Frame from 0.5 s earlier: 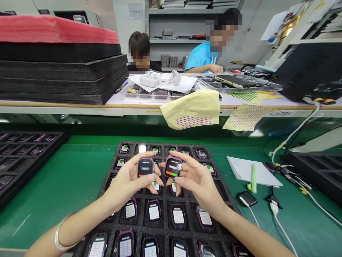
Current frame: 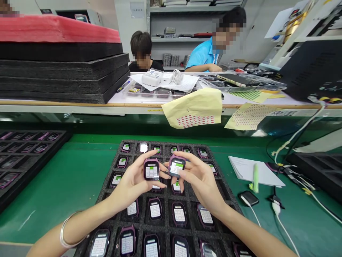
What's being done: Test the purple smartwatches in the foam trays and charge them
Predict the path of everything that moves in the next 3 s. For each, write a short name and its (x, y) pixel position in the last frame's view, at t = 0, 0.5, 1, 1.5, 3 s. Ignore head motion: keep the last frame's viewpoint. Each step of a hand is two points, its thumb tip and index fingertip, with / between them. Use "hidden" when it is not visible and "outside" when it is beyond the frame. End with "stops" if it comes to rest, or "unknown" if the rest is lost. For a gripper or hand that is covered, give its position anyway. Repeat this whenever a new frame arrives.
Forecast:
purple smartwatch: (177, 166) (176, 166) (175, 167) (176, 171) (181, 172)
left hand: (158, 181)/(158, 151) (157, 169)/(158, 149) (161, 177)/(158, 148) (159, 171)/(159, 154) (165, 176)/(161, 151)
right hand: (177, 170)/(174, 153) (179, 170)/(174, 150) (178, 173)/(173, 149) (177, 166)/(171, 156) (182, 179)/(178, 154)

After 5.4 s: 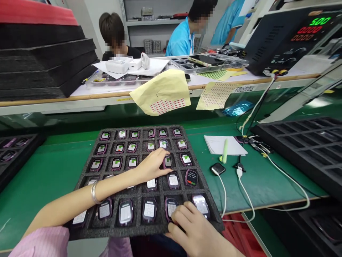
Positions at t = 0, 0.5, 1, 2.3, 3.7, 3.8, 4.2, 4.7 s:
purple smartwatch: (168, 161) (164, 154) (160, 148) stops
purple smartwatch: (173, 180) (173, 180) hidden (123, 145) (108, 143) (105, 144) (108, 147) (103, 145)
purple smartwatch: (191, 178) (191, 178) hidden (134, 133) (131, 139) (128, 143) (121, 157) (118, 163)
left hand: (171, 168)/(171, 154) (173, 153)/(166, 143) (170, 171)/(167, 166) (126, 155)/(132, 138) (127, 146)/(120, 135) (125, 147)/(117, 135) (131, 160)/(118, 135) (126, 168)/(108, 126)

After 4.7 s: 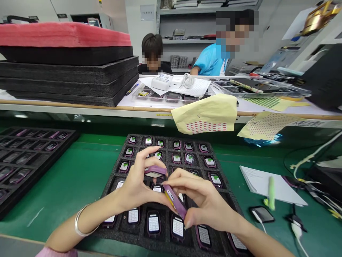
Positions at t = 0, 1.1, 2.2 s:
purple smartwatch: (156, 172) (152, 165) (159, 176)
purple smartwatch: (175, 201) (181, 164) (188, 171)
left hand: (173, 203)/(157, 149) (156, 170)/(160, 153) (164, 174)/(169, 162)
right hand: (187, 227)/(163, 186) (176, 174)/(177, 152) (189, 164)/(184, 159)

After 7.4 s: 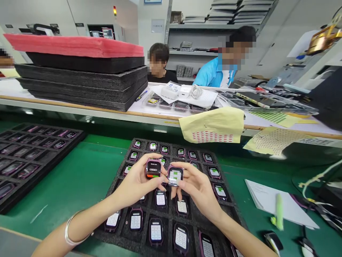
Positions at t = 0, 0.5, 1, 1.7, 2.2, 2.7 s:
purple smartwatch: (153, 168) (155, 170) (152, 168) (152, 170) (151, 169) (155, 176)
purple smartwatch: (175, 176) (178, 176) (175, 172) (177, 178) (175, 175) (190, 186)
left hand: (165, 177)/(163, 157) (162, 173)/(165, 157) (161, 179)/(162, 153) (161, 172)/(163, 158) (160, 182)/(161, 155) (169, 194)/(165, 160)
right hand: (176, 179)/(171, 164) (177, 171)/(173, 165) (174, 178)/(172, 159) (179, 172)/(173, 166) (175, 181)/(172, 161) (191, 198)/(186, 168)

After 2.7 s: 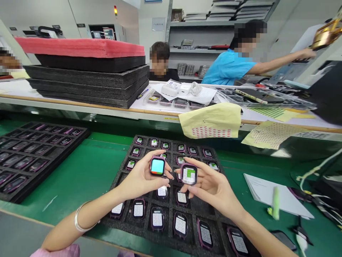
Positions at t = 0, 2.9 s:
purple smartwatch: (162, 191) (147, 151)
purple smartwatch: (182, 197) (172, 161)
left hand: (169, 181)/(166, 152) (154, 160)/(156, 145)
right hand: (190, 185)/(186, 159) (170, 163)/(172, 151)

